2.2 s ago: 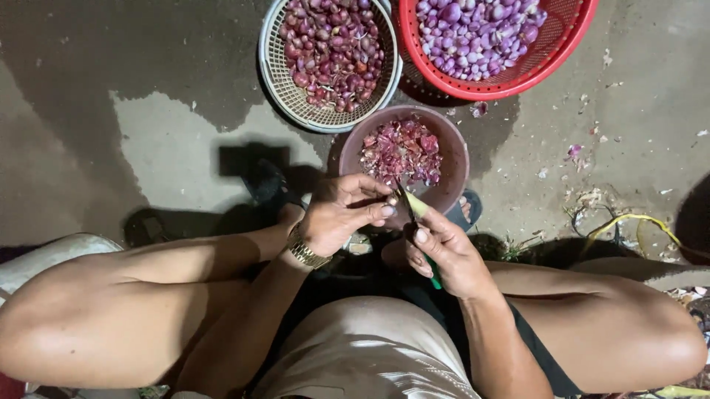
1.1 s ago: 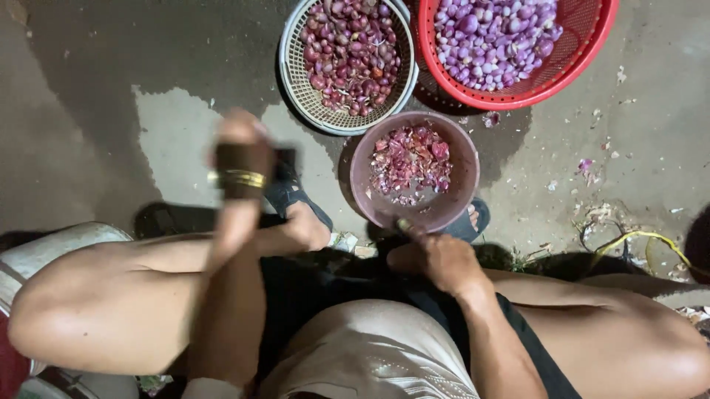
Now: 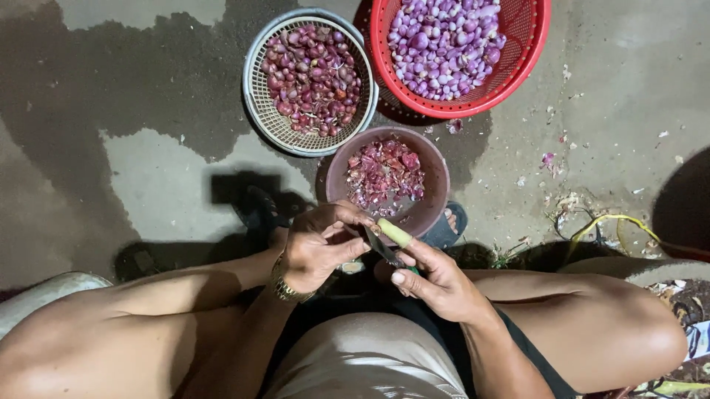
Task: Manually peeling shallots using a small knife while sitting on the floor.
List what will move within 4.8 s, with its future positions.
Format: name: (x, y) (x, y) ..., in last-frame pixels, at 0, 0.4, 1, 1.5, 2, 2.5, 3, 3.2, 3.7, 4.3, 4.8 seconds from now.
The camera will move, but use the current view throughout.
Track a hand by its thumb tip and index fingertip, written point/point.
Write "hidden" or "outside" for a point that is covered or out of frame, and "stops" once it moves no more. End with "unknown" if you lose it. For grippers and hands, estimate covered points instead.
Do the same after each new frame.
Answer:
small green-handled knife: (394, 259) (393, 253) (394, 254) (401, 260) (397, 256) (406, 253) (407, 250) (405, 250) (422, 235) (407, 233) (402, 237)
small shallot: (374, 229) (369, 232) (370, 229) (379, 233) (373, 225) (379, 226) (379, 225) (375, 224) (368, 195) hidden hidden
left hand: (374, 244)/(368, 225) (378, 240)/(365, 228) (371, 233)/(361, 219) (385, 239)/(375, 229) (371, 233)/(367, 215) (372, 230)/(374, 215) (371, 230)/(374, 215) (369, 227)/(371, 213) (360, 194)/(362, 183) (302, 102)/(300, 92) (316, 96)/(306, 78)
right hand: (398, 276)/(390, 230) (400, 269)/(390, 228) (396, 272)/(389, 226) (399, 263)/(389, 225) (398, 269)/(392, 223) (406, 261)/(397, 220) (406, 257)/(400, 220) (404, 255)/(400, 218) (420, 227)/(423, 192) (399, 233)/(409, 187) (390, 234)/(388, 194)

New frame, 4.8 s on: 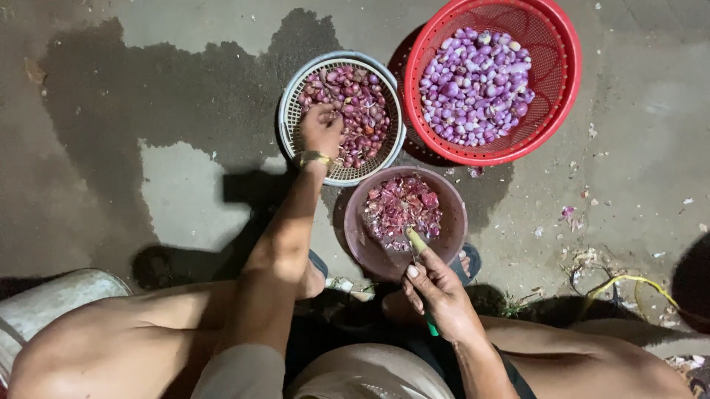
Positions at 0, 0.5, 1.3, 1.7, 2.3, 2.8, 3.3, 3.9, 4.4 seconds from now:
small green-handled knife: (419, 275) (422, 287) (413, 294) (413, 289) (414, 294) (413, 291) (432, 291) (420, 296) (418, 296)
small shallot: hidden (388, 227) (390, 260) (393, 265) (392, 259) stops
left hand: (342, 124)/(334, 106) (389, 232)/(389, 209) (391, 268)/(383, 252) (408, 278)/(392, 261) (392, 264)/(388, 249) (400, 270)/(384, 257) (392, 257)/(398, 241) (397, 268)/(394, 254) (397, 265)/(394, 246)
right hand: (409, 271)/(408, 230) (420, 289)/(419, 242) (412, 308)/(414, 258) (414, 304)/(412, 259) (413, 309)/(415, 259) (413, 305)/(413, 258) (431, 296)/(426, 250) (419, 302)/(414, 262) (416, 308)/(414, 261)

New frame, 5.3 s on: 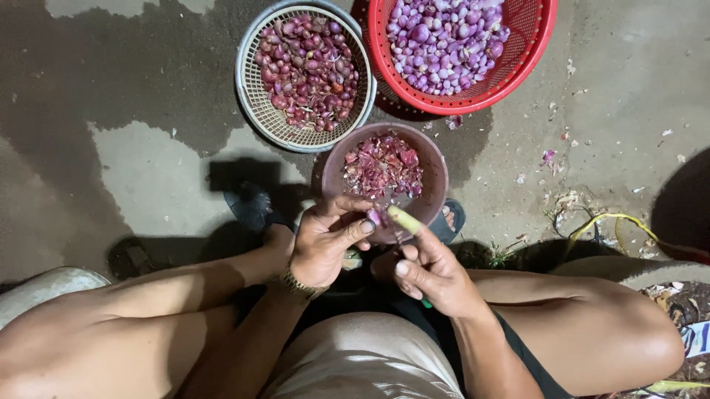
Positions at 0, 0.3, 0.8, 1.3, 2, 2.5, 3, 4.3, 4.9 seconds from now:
small green-handled knife: (401, 249) (396, 249) (407, 246) (400, 251) (399, 253) (410, 250) (409, 246) (424, 226) (447, 229)
small shallot: (373, 217) (373, 221) (377, 223) (377, 222) (375, 223) (384, 224) (382, 222) (364, 194) hidden
left hand: (370, 224)/(369, 203) (374, 227)/(366, 210) (368, 225)/(373, 208) (376, 232)/(368, 215) (375, 228)/(369, 211) (374, 226)/(378, 212) (375, 226)/(379, 206) (365, 184)/(368, 176) (288, 85)/(289, 73)
right hand: (400, 263)/(398, 212) (396, 262)/(392, 217) (406, 258)/(402, 214) (400, 264)/(395, 221) (397, 268)/(394, 218) (407, 258)/(403, 216) (406, 252)/(401, 213) (419, 221)/(423, 186) (417, 227)/(417, 211)

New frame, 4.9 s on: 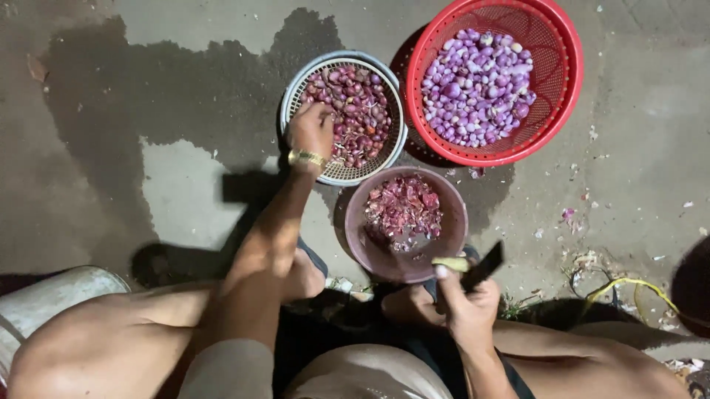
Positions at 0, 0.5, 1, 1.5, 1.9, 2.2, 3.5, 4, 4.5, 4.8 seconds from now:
small green-handled knife: (472, 279) (416, 260) (428, 279) (418, 298) (417, 292) (417, 289) (426, 289) (422, 291) (427, 293) (432, 290)
small shallot: hidden hidden (393, 224) (395, 258) (395, 257) (395, 260) (403, 258) stops
left hand: (328, 121)/(331, 111) (337, 116)/(336, 104) (391, 226)/(391, 213) (398, 266)/(391, 244) (398, 267)/(391, 249) (399, 271)/(389, 255) (402, 260)/(398, 247) (409, 271)/(399, 259) (403, 266)/(400, 248) (402, 265)/(401, 248)
right hand: (442, 273)/(442, 257) (409, 267)/(415, 226) (425, 280)/(418, 241) (421, 301)/(415, 257) (420, 305)/(421, 256) (419, 305)/(417, 257) (425, 297)/(421, 255) (420, 300)/(418, 256) (426, 294)/(421, 257) (428, 300)/(428, 253)

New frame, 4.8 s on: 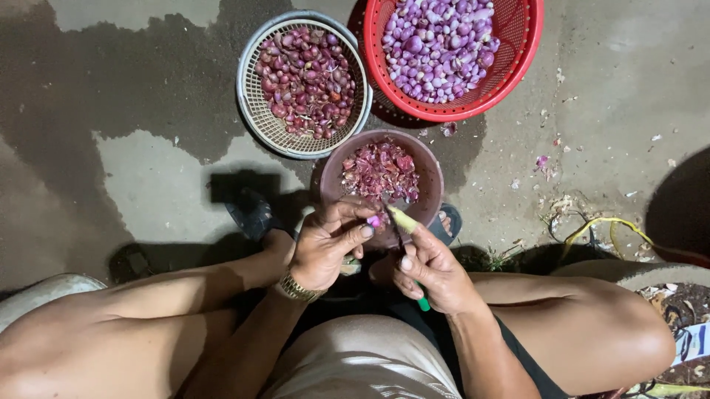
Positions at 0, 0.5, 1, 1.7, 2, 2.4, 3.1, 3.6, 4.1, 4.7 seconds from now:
small green-handled knife: (404, 250) (395, 253) (395, 255) (398, 255) (403, 248) (413, 238) (404, 232) (402, 229) (400, 250) (399, 258)
small shallot: hidden hidden hidden hidden hidden hidden hidden hidden (353, 174) (367, 221)
left hand: (371, 229)/(369, 212) (371, 229)/(361, 216) (374, 232)/(363, 219) (373, 231)/(369, 215) (369, 228)/(371, 212) (360, 217)/(367, 200) (302, 103)/(305, 92) (317, 94)/(313, 80) (353, 181)/(357, 166) (363, 235)/(359, 219)
right hand: (401, 260)/(396, 214) (394, 265)/(389, 215) (393, 265)/(390, 217) (394, 263)/(391, 213) (402, 253)/(399, 212) (408, 238)/(410, 196) (396, 230)/(394, 194) (392, 230)/(394, 191) (390, 246)/(391, 199) (395, 262)/(383, 218)

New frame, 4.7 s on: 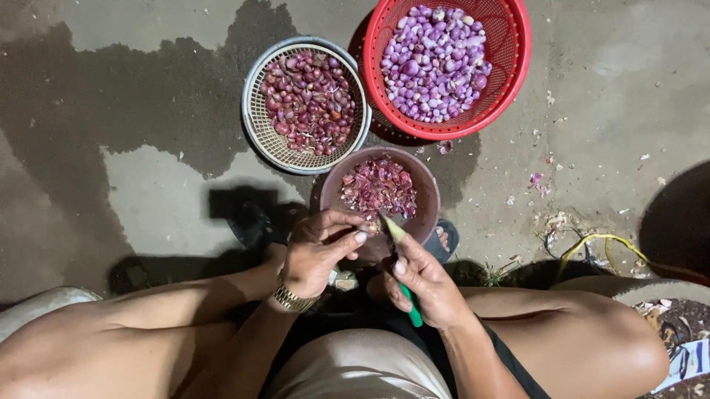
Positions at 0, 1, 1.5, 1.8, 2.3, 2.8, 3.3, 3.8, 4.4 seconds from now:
small shallot: (367, 227) (371, 237) (372, 234) (364, 231) (371, 242) (369, 230) (369, 235) (373, 232) (366, 226)
left hand: (363, 241)/(359, 225) (378, 246)/(368, 231) (365, 233)/(374, 209) (366, 236)/(361, 224) (379, 247)/(370, 232) (369, 238)/(368, 220) (371, 243)/(363, 230) (374, 243)/(372, 219) (366, 233)/(370, 214)
right hand: (394, 267)/(383, 224) (390, 276)/(385, 230) (403, 265)/(395, 228) (394, 280)/(391, 227) (395, 273)/(388, 235) (397, 274)/(395, 230) (391, 279)/(386, 231) (396, 269)/(391, 231) (401, 261)/(399, 223)

